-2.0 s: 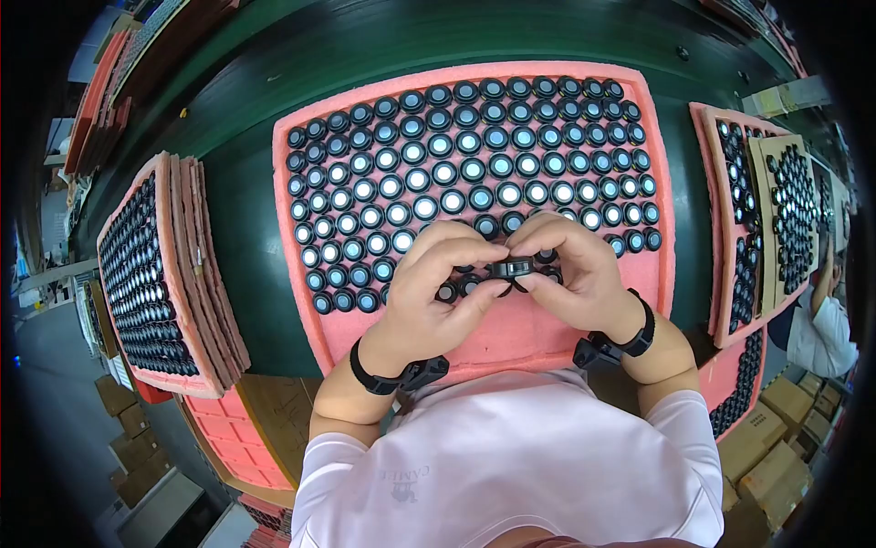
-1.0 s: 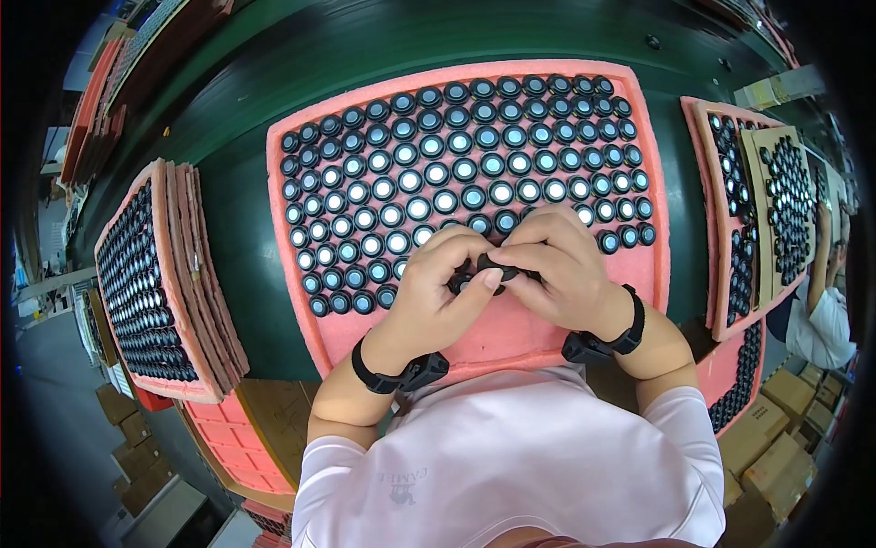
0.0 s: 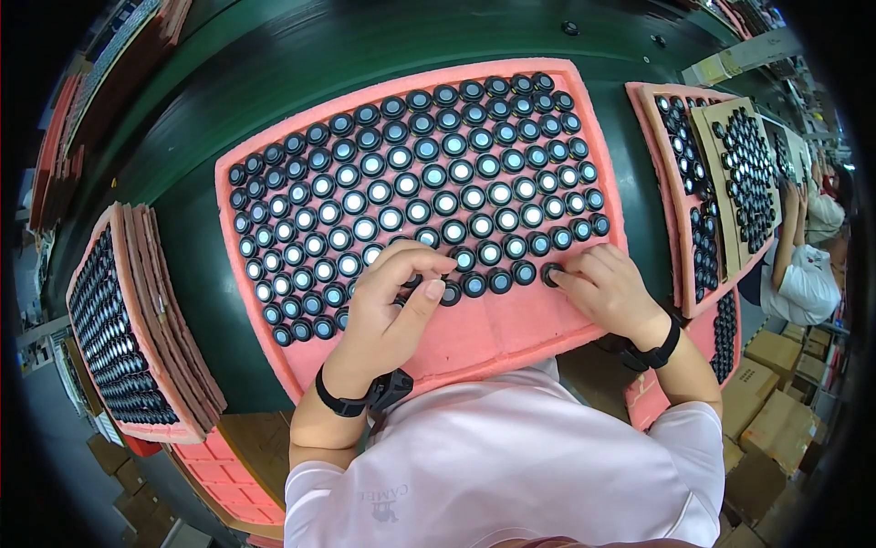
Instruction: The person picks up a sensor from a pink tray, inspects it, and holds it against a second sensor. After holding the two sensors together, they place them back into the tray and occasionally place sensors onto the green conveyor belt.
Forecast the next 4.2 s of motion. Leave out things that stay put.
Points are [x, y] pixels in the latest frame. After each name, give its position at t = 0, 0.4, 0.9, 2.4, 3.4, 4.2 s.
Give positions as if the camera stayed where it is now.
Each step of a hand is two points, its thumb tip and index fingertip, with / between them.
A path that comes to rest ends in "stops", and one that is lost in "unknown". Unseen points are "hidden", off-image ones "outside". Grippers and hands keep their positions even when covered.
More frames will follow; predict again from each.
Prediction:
round black sensor: [569, 27] [569, 27] [554, 21] [446, 285] [440, 287] [444, 299]
left hand: [444, 282]/[447, 264] [443, 282]/[448, 267] [440, 272]/[445, 258] [441, 292]/[428, 264] [451, 301]/[443, 252] [447, 307]/[440, 283]
right hand: [570, 287]/[562, 277] [572, 263]/[563, 247] [557, 45]/[552, 23] [459, 286]/[450, 268] [471, 294]/[463, 274] [468, 298]/[461, 277]

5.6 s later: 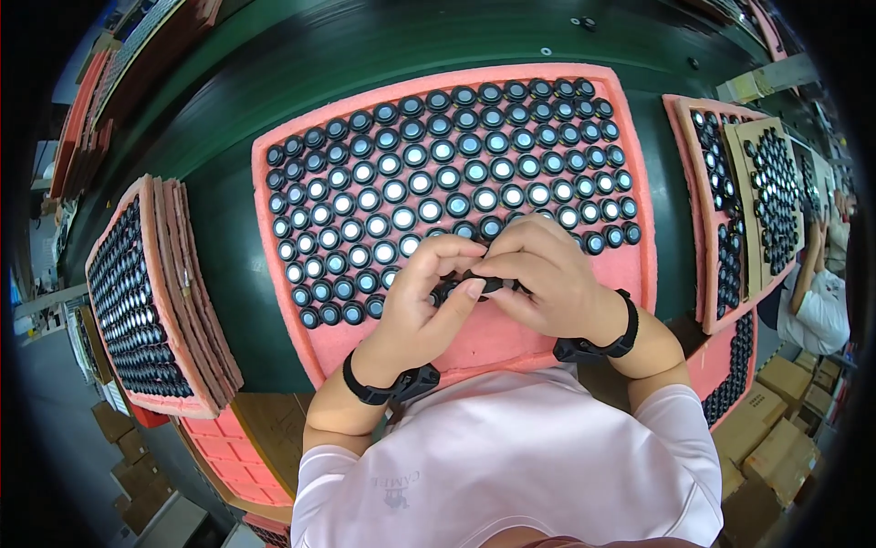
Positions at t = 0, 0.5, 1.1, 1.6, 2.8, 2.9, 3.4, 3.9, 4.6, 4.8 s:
round black sensor: [486, 282] [605, 265] stops
round black sensor: [587, 23] [587, 23] [587, 23] [532, 11] [426, 236] [432, 232] [431, 247] [394, 260] [429, 257] [431, 257]
round black sensor: [693, 62] [693, 62] [693, 62] [693, 62] [693, 62] [693, 62] [634, 24] [483, 221] [505, 256] [507, 258]
left hand: [480, 287]/[481, 249] [478, 281]/[484, 252] [477, 280]/[487, 263] [465, 262]/[477, 250] [456, 250]/[464, 227] [458, 252]/[464, 230] [461, 253]/[463, 236] [459, 257]/[455, 229] [466, 273]/[466, 241] [467, 278]/[468, 244]
right hand: [496, 283]/[486, 265] [616, 279]/[615, 262] [615, 271]/[613, 250] [554, 39]/[541, 18] [581, 49]/[576, 35] [612, 45]/[608, 32] [632, 47]/[631, 35] [508, 225]/[494, 186] [499, 275]/[491, 243] [500, 281]/[494, 245]

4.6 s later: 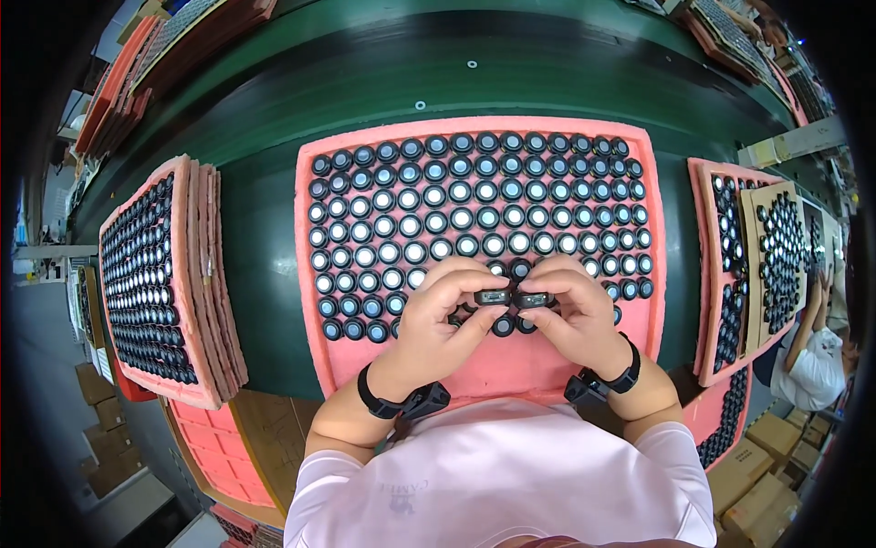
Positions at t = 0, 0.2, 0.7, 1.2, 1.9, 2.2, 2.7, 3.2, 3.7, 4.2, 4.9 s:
round black sensor: [493, 296] [493, 298] [500, 298] [503, 297] [502, 303] [500, 305] [499, 304] [492, 304] [480, 296] [497, 313] [601, 346]
round black sensor: [534, 299] [535, 299] [536, 295] [536, 294] [538, 300] [538, 301] [538, 300] [537, 305] [530, 305] [621, 311] [626, 311]
left hand: [495, 309]/[501, 280] [496, 314]/[503, 284] [496, 324]/[496, 271] [496, 322]/[501, 291] [497, 314]/[507, 283] [494, 316]/[508, 288] [499, 315]/[500, 291] [478, 313]/[470, 291] [468, 298]/[457, 279] [491, 314]/[487, 288] [579, 351]/[599, 334]
right hand: [524, 315]/[522, 284] [525, 320]/[525, 287] [527, 322]/[543, 287] [529, 322]/[542, 291] [531, 313]/[533, 288] [529, 314]/[534, 293] [527, 314]/[524, 284] [506, 315]/[511, 291] [508, 312]/[509, 293] [606, 324]/[612, 304] [621, 340]/[629, 325]

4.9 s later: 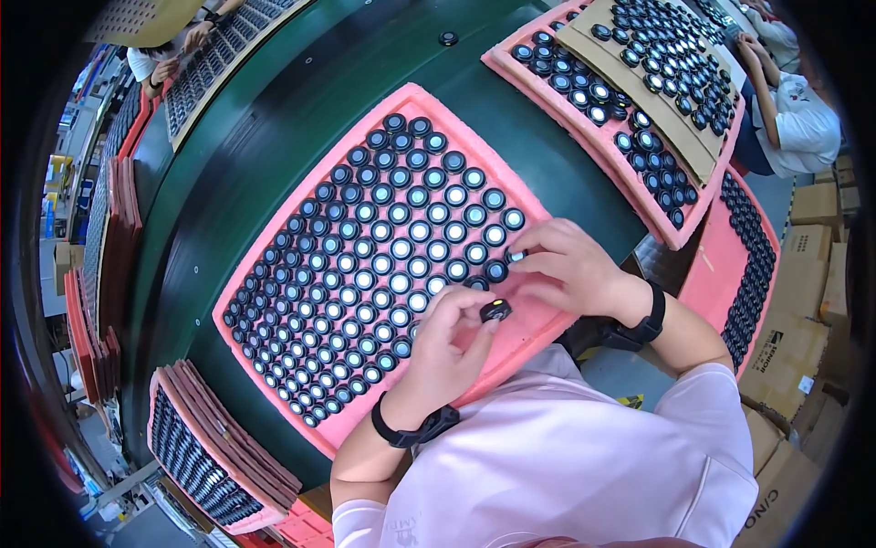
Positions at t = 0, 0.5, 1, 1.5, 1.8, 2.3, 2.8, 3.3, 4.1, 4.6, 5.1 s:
round black sensor: [494, 311] [533, 240] stops
round black sensor: [496, 262] [515, 253] stops
round black sensor: [448, 38] [448, 38] [448, 38] [448, 38] [399, 105] [309, 280] [320, 372] [311, 379] [306, 376] [315, 376] [314, 389]
left hand: [486, 324]/[487, 300] [524, 312]/[523, 275] [522, 321]/[519, 284] [517, 323]/[511, 290] [459, 330]/[449, 303] [356, 333]/[345, 323] [325, 342]/[319, 337] [383, 356]/[356, 332] [378, 355]/[345, 331] stops
right hand: [528, 283]/[521, 267] [550, 254]/[544, 236] [552, 253]/[541, 240] [435, 92]/[438, 81] [395, 76]/[410, 59] [363, 240]/[344, 215] [385, 336]/[366, 318] [384, 342]/[361, 343] [382, 343]/[364, 329] [386, 344]/[358, 341] [388, 349]/[361, 349]

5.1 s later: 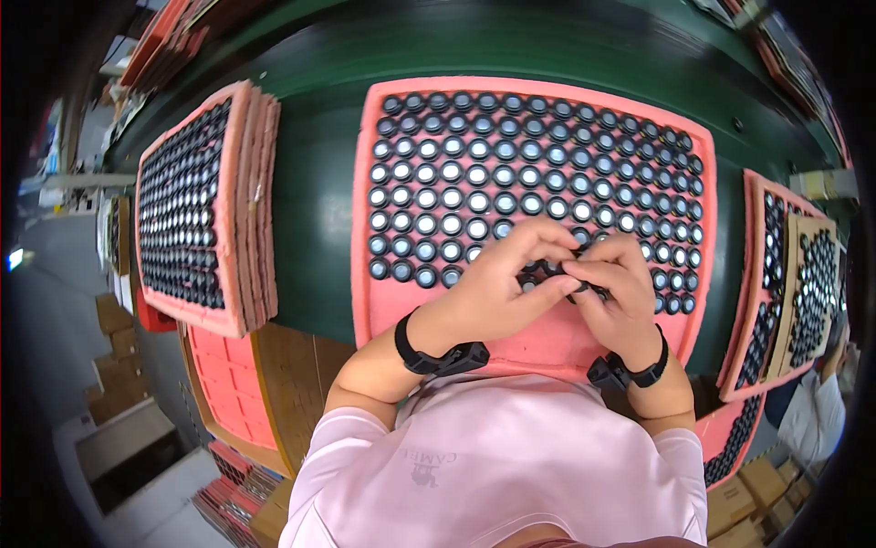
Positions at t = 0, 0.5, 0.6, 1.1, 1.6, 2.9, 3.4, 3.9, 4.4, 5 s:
round black sensor: [569, 275] [493, 300] [443, 297] [381, 293] [379, 293] hidden hidden [380, 292] stops
round black sensor: [736, 123] [736, 123] [736, 123] [736, 123] [736, 123] hidden hidden [526, 238] [507, 264] [517, 280]
round black sensor: hidden hidden hidden hidden hidden [764, 137] [722, 123] [605, 271] [581, 263] [584, 260]
left hand: [566, 282]/[569, 237] [489, 317]/[487, 280] [443, 313]/[438, 280] [380, 308]/[372, 280] [380, 304]/[371, 276] [478, 278]/[488, 257] [510, 287]/[523, 268] [567, 279]/[584, 239] [536, 266]/[544, 236] [542, 277]/[549, 226]
right hand: [565, 285]/[565, 266] [537, 306]/[523, 299] [542, 305]/[528, 296] [542, 299]/[529, 287] [576, 282]/[567, 271] [760, 138]/[763, 130] [719, 140]/[718, 120] [585, 294]/[598, 254] [561, 287]/[571, 248] [572, 281]/[590, 242]

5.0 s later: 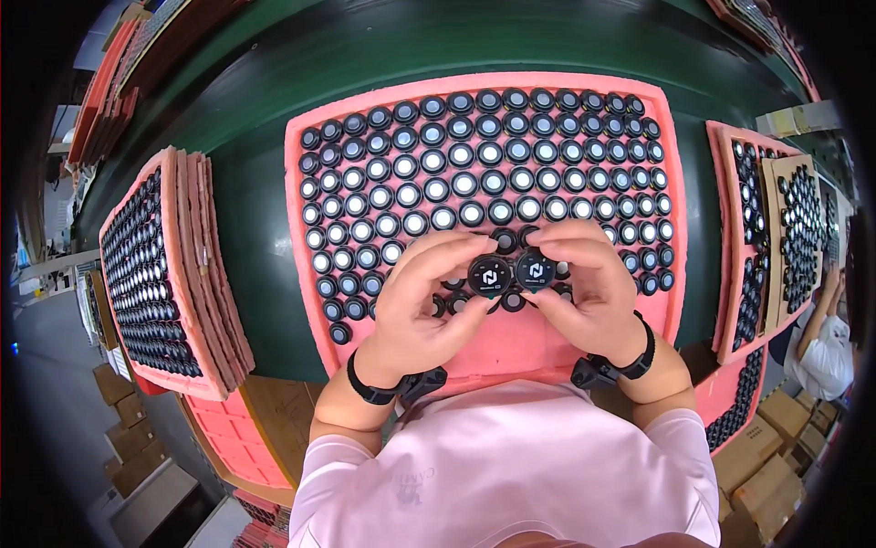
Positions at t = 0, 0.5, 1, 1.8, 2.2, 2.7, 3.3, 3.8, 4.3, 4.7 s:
round black sensor: [490, 275] [490, 272] [492, 281] [496, 285] [512, 278] [520, 238] [496, 224] [420, 269] [351, 312] [383, 303]
round black sensor: [535, 270] [534, 269] [535, 278] [541, 283] [538, 281] [538, 254] [512, 257] [475, 306] [438, 352] [395, 322]
left hand: [492, 298]/[486, 245] [492, 297]/[489, 262] [482, 290]/[488, 245] [502, 300]/[496, 271] [508, 297]/[507, 279] [504, 278]/[503, 246] [459, 320]/[456, 283] [409, 374]/[405, 356] [335, 367]/[329, 364] [364, 341]/[365, 336]
right hand: [527, 293]/[537, 252] [528, 296]/[540, 262] [531, 290]/[543, 261] [525, 302]/[532, 271] [533, 298]/[537, 276] [533, 272]/[537, 244] [512, 270]/[504, 249] [469, 325]/[458, 317] [455, 355]/[446, 347] [412, 330]/[405, 321]

